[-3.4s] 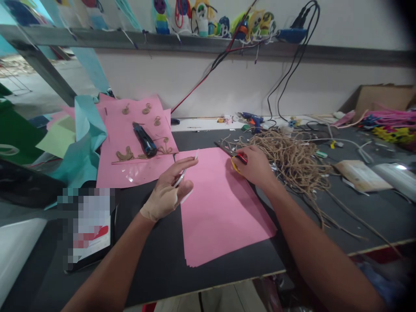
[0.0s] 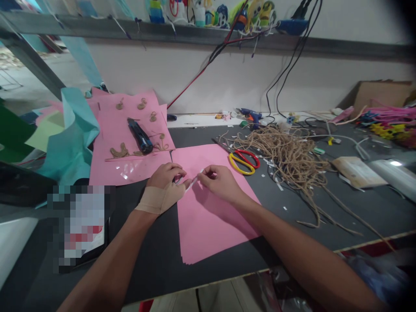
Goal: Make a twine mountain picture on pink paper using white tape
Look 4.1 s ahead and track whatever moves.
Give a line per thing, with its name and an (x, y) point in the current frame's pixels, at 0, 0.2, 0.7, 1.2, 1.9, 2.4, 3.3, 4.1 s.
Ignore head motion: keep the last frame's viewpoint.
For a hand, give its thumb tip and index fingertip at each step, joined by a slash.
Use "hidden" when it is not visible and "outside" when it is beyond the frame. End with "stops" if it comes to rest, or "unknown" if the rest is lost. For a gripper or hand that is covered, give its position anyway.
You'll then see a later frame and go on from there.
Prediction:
white tape roll: (177, 178) (177, 178) (177, 178) (177, 179) (177, 179) (177, 179) (176, 175) (185, 175)
left hand: (190, 179)/(186, 177) (190, 180)/(186, 177) (191, 180)/(187, 177) (189, 182)/(187, 177) (190, 182)/(187, 177) (189, 181)/(187, 178) (196, 183)/(196, 180) (201, 188)/(196, 188)
right hand: (200, 175)/(201, 181) (200, 175)/(201, 181) (199, 175)/(201, 180) (200, 177)/(201, 178) (201, 176)/(205, 170) (204, 171)/(209, 171) (205, 173)/(202, 170) (204, 176)/(200, 172)

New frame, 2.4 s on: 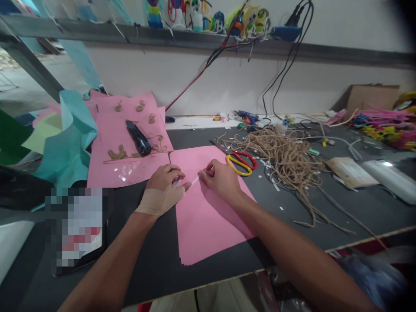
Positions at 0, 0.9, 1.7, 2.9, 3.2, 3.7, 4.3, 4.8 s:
white tape roll: (176, 180) (175, 176) (184, 177) (190, 170) (189, 170) (189, 167) (191, 167) (194, 166)
left hand: (187, 183)/(185, 179) (194, 185)/(194, 182) (199, 189)/(194, 189) (203, 193)/(203, 181) (203, 192)/(203, 180) (202, 191)/(204, 178) (203, 191)/(203, 178) (201, 192)/(203, 181)
right hand: (202, 172)/(207, 172) (203, 175)/(201, 171) (202, 177)/(198, 174) (203, 174)/(203, 164) (202, 173)/(203, 165) (204, 173)/(204, 161) (203, 172)/(204, 160) (203, 166)/(204, 156)

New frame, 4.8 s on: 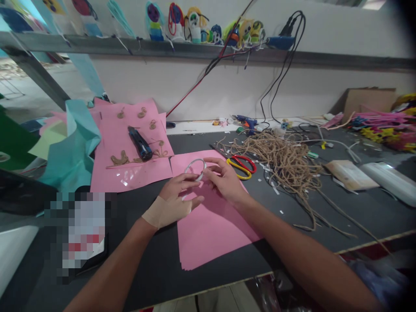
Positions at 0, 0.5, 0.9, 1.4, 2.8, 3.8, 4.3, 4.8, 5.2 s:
red and yellow scissors: (236, 164) (236, 164) (236, 164) (236, 164) (236, 164) (232, 162) (232, 160) (222, 172) (222, 171)
white tape roll: (194, 171) (200, 172) (197, 172) (195, 172) (188, 179) (173, 178) (177, 172) (179, 175) (181, 177)
white tape strip: hidden hidden hidden hidden hidden (184, 152) (175, 146) (176, 147) (181, 147)
left hand: (202, 196)/(203, 185) (202, 197)/(204, 186) (201, 196)/(201, 192) (202, 199)/(201, 192) (203, 201)/(205, 189) (192, 180)/(191, 166) (183, 176)/(184, 157) (164, 175)/(183, 155) (169, 177)/(186, 157)
right hand: (203, 170)/(204, 161) (209, 164)/(207, 160) (203, 173)/(204, 164) (202, 175)/(207, 169) (205, 174)/(205, 172) (237, 167)/(241, 163) (233, 166)/(238, 160) (226, 179)/(223, 170) (225, 177)/(222, 168)

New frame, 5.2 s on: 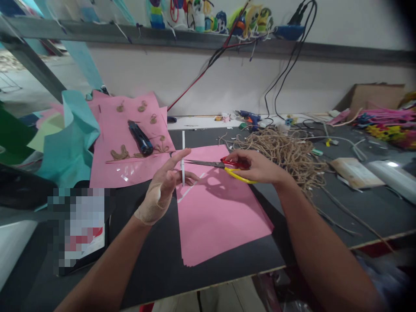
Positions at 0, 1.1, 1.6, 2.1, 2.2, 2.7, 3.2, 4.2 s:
red and yellow scissors: (225, 166) (223, 170) (224, 170) (223, 169) (223, 169) (235, 157) (240, 158) (240, 158)
white tape roll: (183, 172) (182, 173) (180, 183) (179, 174) (179, 173) (182, 181) (175, 180) (172, 182)
white tape strip: (184, 140) (189, 143) (198, 148) (201, 153) (201, 154) (200, 162) (206, 172) (217, 180)
left hand: (171, 172)/(189, 151) (179, 176)/(190, 153) (202, 191)/(200, 159) (206, 197)/(201, 162) (206, 196)/(201, 161) (207, 197)/(199, 165) (208, 203)/(206, 179) (204, 193)/(199, 181)
right hand: (229, 173)/(225, 164) (230, 176)/(223, 169) (227, 176)/(223, 169) (228, 175)/(222, 169) (227, 176)/(222, 169) (232, 158)/(238, 157) (211, 172)/(207, 165) (213, 176)/(216, 177)

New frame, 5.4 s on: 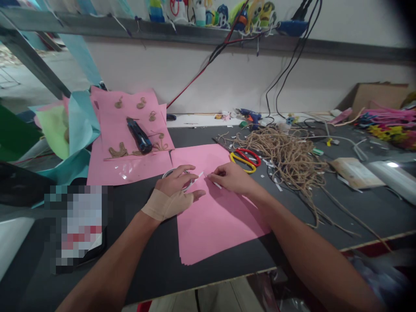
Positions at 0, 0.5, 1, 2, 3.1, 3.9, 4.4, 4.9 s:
white tape roll: (170, 181) (170, 181) (170, 181) (171, 181) (187, 182) (190, 182) (187, 182) (181, 175)
left hand: (203, 192)/(198, 181) (202, 192)/(197, 181) (202, 192)/(199, 181) (202, 191)/(198, 181) (206, 188)/(202, 173) (207, 193)/(202, 173) (204, 193)/(204, 176) (203, 192)/(203, 177)
right hand: (209, 176)/(215, 184) (208, 174)/(215, 185) (207, 174)/(215, 185) (208, 176)/(216, 182) (197, 183)/(199, 180) (202, 175)/(206, 175) (211, 164)/(214, 164) (211, 162)/(215, 164)

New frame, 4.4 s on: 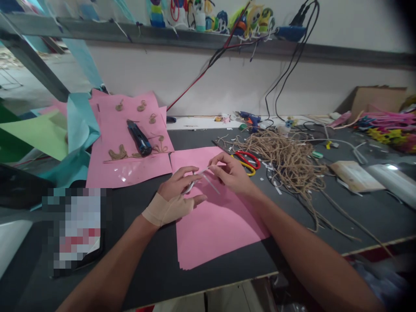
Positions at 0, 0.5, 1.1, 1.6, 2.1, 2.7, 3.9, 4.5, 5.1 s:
red and yellow scissors: (240, 159) (240, 159) (235, 160) (234, 157) (231, 159) (228, 168) (221, 169) (223, 165) (223, 172)
white tape roll: (187, 185) (180, 178) (179, 178) (184, 182) (182, 181) (183, 179) (183, 178) (183, 178) (181, 174)
left hand: (203, 196)/(204, 179) (202, 195)/(202, 180) (201, 192)/(200, 182) (200, 187)/(198, 176) (198, 185)/(197, 175) (198, 181)/(195, 172) (197, 179)/(195, 173) (196, 180)/(194, 171) (193, 177)/(189, 164)
right hand: (210, 167)/(213, 168) (210, 166)/(214, 167) (240, 166)/(243, 161) (240, 163)/(242, 156) (230, 171)/(231, 158) (232, 175)/(230, 168) (226, 176)/(224, 166) (230, 172)/(227, 162) (228, 178)/(226, 171)

